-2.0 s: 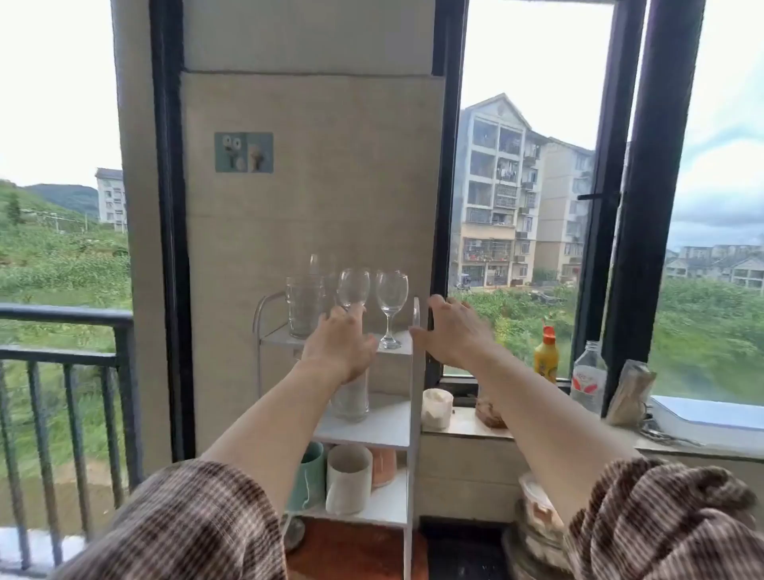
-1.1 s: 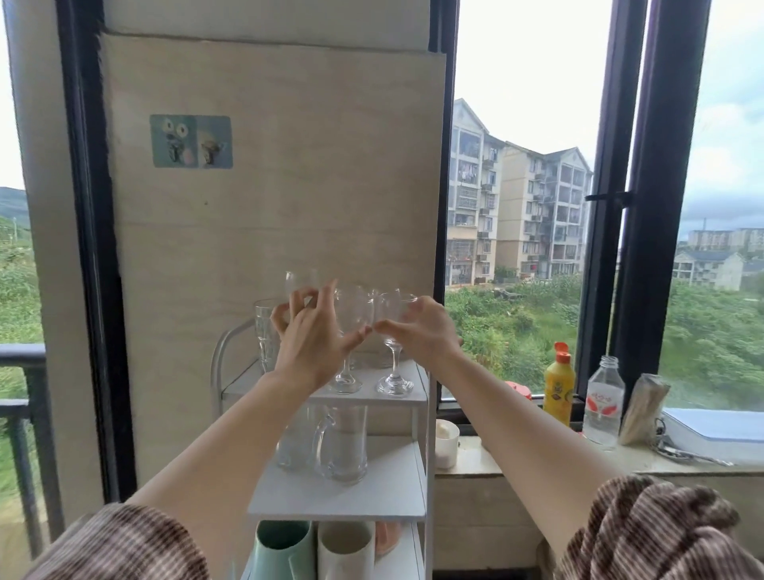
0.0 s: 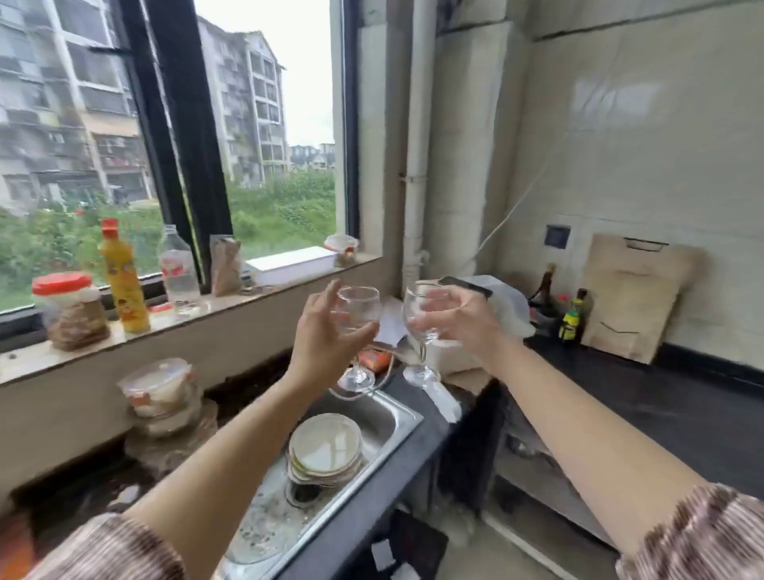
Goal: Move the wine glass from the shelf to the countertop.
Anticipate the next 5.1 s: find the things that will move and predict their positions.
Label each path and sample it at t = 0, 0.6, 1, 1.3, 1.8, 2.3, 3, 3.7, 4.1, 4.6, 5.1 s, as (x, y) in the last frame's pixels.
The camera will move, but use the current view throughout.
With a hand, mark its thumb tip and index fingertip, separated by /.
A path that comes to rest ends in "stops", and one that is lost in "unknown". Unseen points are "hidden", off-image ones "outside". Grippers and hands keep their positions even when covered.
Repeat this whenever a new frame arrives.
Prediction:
small wine glass: (357, 331) (621, 348) (643, 324) (670, 325) (736, 343) (753, 365) (745, 365) stops
small wine glass: (423, 328) (701, 371) (703, 341) (725, 338) outside outside outside outside stops
left hand: (376, 326)/(343, 278) (635, 348)/(611, 318) (658, 326)/(639, 302) (686, 330)/(667, 306) (746, 349)/(734, 328) outside/(753, 355) (752, 370)/(744, 354) (726, 353)/(710, 336) (634, 348)/(617, 337) (482, 391)/(455, 378) (204, 442)/(169, 430)
right hand: (410, 326)/(419, 298) (679, 366)/(689, 347) (689, 343)/(706, 331) (711, 340)/(732, 329) outside outside outside (759, 356)/outside (659, 351)/(655, 340) (507, 375)/(494, 355) (246, 405)/(234, 372)

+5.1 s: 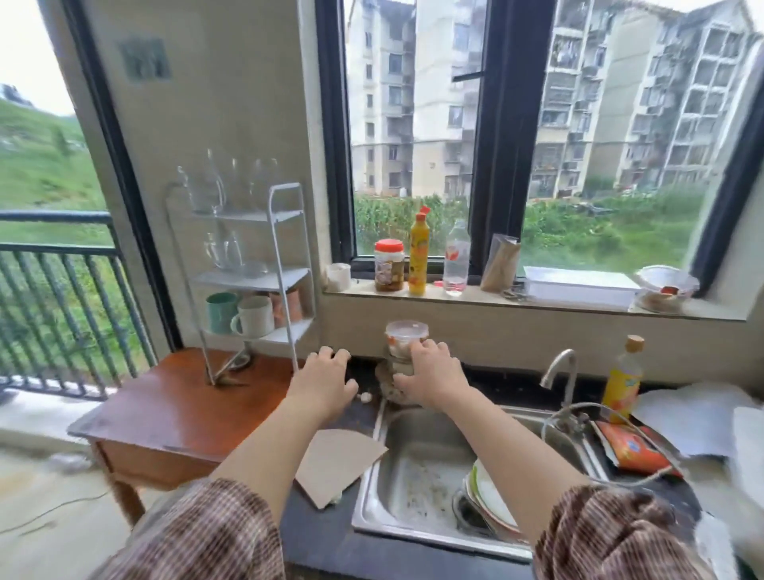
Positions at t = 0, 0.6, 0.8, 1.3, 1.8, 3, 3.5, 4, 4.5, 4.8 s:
small wine glass: (240, 185) (240, 185) (240, 185) (240, 185) (236, 178) (434, 287) hidden hidden hidden hidden
small wine glass: (266, 185) (266, 185) (266, 185) (266, 185) (269, 185) (540, 334) hidden hidden hidden hidden
left hand: (353, 376)/(346, 355) (241, 225)/(238, 208) (227, 190)/(226, 175) (244, 167)/(243, 151) (249, 168)/(245, 167) (486, 297)/(487, 245) unknown
right hand: (395, 373)/(409, 345) (276, 232)/(287, 211) (257, 189)/(270, 174) (259, 173)/(277, 154) (254, 173)/(270, 166) (506, 317)/(563, 283) unknown

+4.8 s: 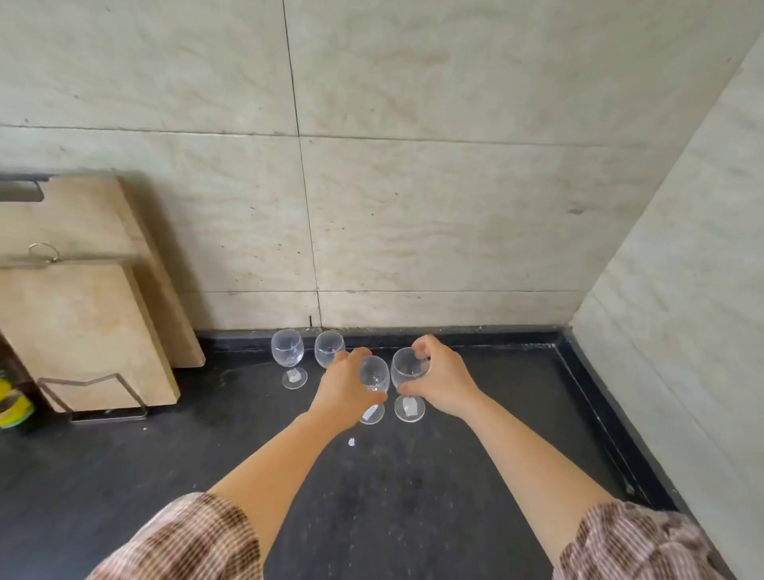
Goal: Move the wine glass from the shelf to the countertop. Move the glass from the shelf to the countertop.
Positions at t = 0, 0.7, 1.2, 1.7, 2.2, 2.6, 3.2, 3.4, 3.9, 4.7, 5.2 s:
small wine glass: (372, 385) (372, 358) stops
small wine glass: (408, 380) (398, 359) (395, 361) (401, 355) stops
left hand: (383, 395)/(373, 368) (382, 359)/(368, 325) (380, 357)/(360, 322) (297, 357)/(289, 333) outside unknown
right hand: (394, 389)/(410, 356) (389, 360)/(399, 333) (390, 366)/(397, 336) (334, 350)/(340, 332) outside unknown

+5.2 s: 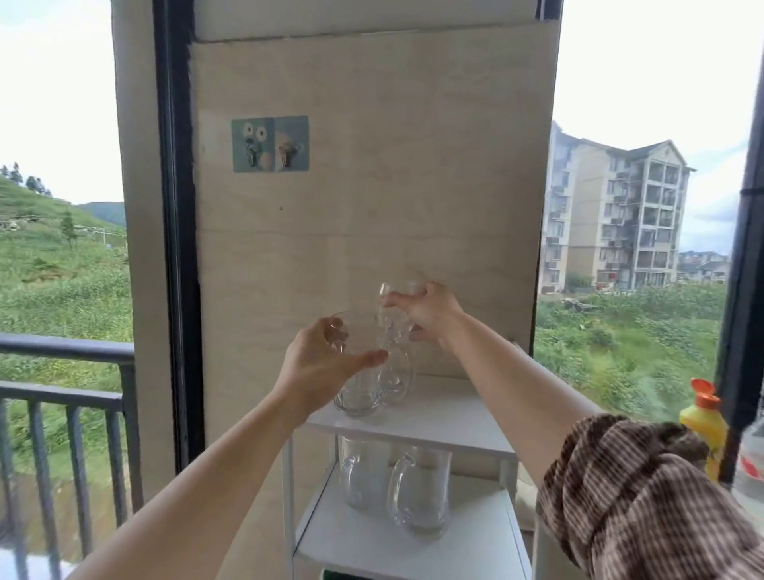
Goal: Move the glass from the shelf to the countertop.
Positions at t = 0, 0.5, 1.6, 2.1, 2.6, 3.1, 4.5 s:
patterned glass mug: (358, 373) (470, 359) hidden hidden hidden hidden hidden
large wine glass: (398, 331) (590, 274) hidden hidden hidden hidden hidden
left hand: (387, 356)/(350, 325) (532, 352)/(459, 302) unknown
right hand: (378, 298)/(407, 297) (574, 233)/(601, 236) unknown

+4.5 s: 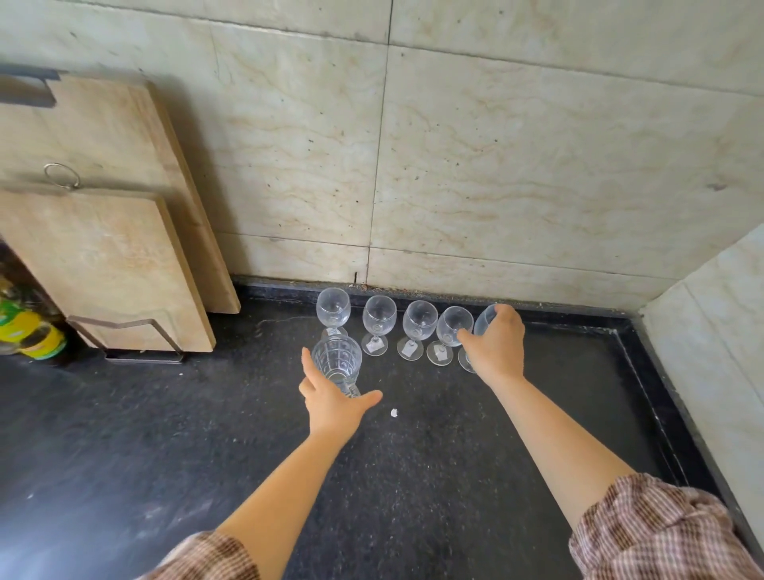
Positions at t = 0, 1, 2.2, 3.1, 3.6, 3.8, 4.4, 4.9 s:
left hand: (380, 396)/(307, 350) (275, 410)/(259, 391) unknown
right hand: (461, 330)/(486, 319) (378, 371)/(381, 344) unknown

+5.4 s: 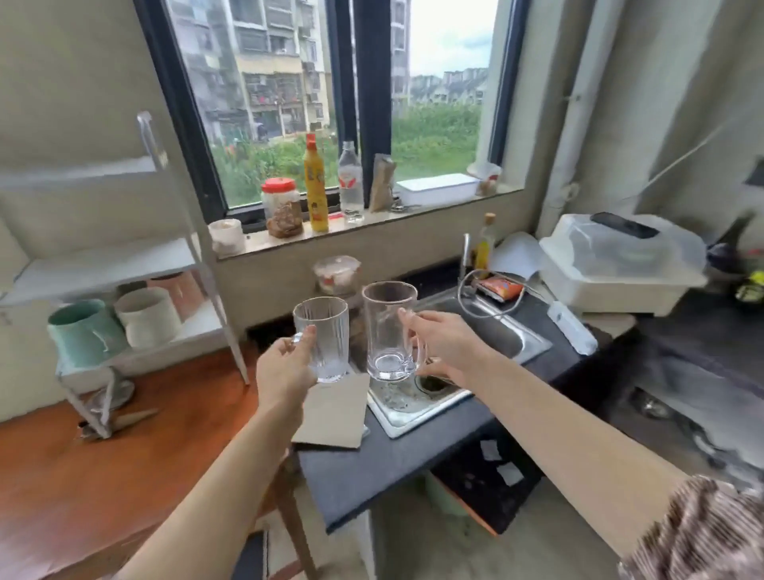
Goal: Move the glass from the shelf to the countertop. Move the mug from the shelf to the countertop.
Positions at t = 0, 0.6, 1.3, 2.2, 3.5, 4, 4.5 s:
ribbed glass mug: (322, 340) (744, 421) outside outside outside outside hidden
smooth glass mug: (390, 331) outside outside outside outside outside hidden
left hand: (315, 327)/(313, 349) (747, 394)/(732, 417) outside outside outside outside outside/(732, 387)
right hand: (398, 313)/(399, 335) outside outside outside outside outside outside

